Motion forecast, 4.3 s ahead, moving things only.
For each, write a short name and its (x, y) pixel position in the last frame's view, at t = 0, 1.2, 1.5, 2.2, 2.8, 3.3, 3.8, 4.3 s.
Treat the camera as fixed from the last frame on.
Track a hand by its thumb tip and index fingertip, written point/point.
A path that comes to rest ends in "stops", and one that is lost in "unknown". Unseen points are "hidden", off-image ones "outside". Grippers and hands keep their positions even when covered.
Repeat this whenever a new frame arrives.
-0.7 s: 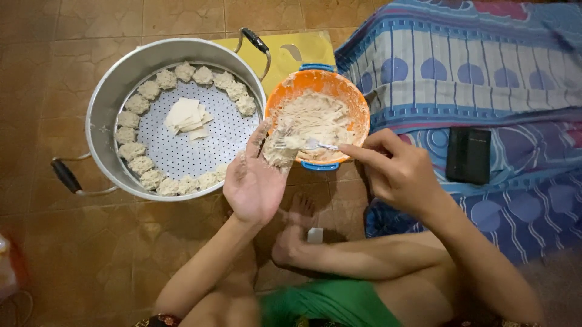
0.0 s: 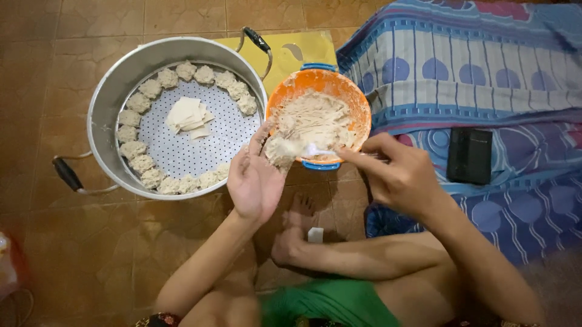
metal fork: (328, 152) (328, 154) (326, 154) (332, 140) (324, 154) (329, 140) (344, 130) (346, 127)
dumpling with pale filling: (279, 151) (274, 148) (275, 149) (277, 148) (280, 148) (277, 148) (200, 120) (240, 130)
left hand: (245, 149)/(267, 120) (242, 147)/(262, 117) (242, 147)/(264, 118) (243, 147)/(266, 116) (242, 147)/(266, 116) (237, 144)/(262, 116) (220, 129)/(206, 102) (243, 144)/(250, 124)
right hand: (365, 153)/(339, 153) (365, 157)/(337, 155) (362, 157)/(336, 155) (366, 150)/(343, 144) (362, 159)/(336, 156) (361, 150)/(342, 144) (391, 137)/(360, 132) (387, 135)/(363, 129)

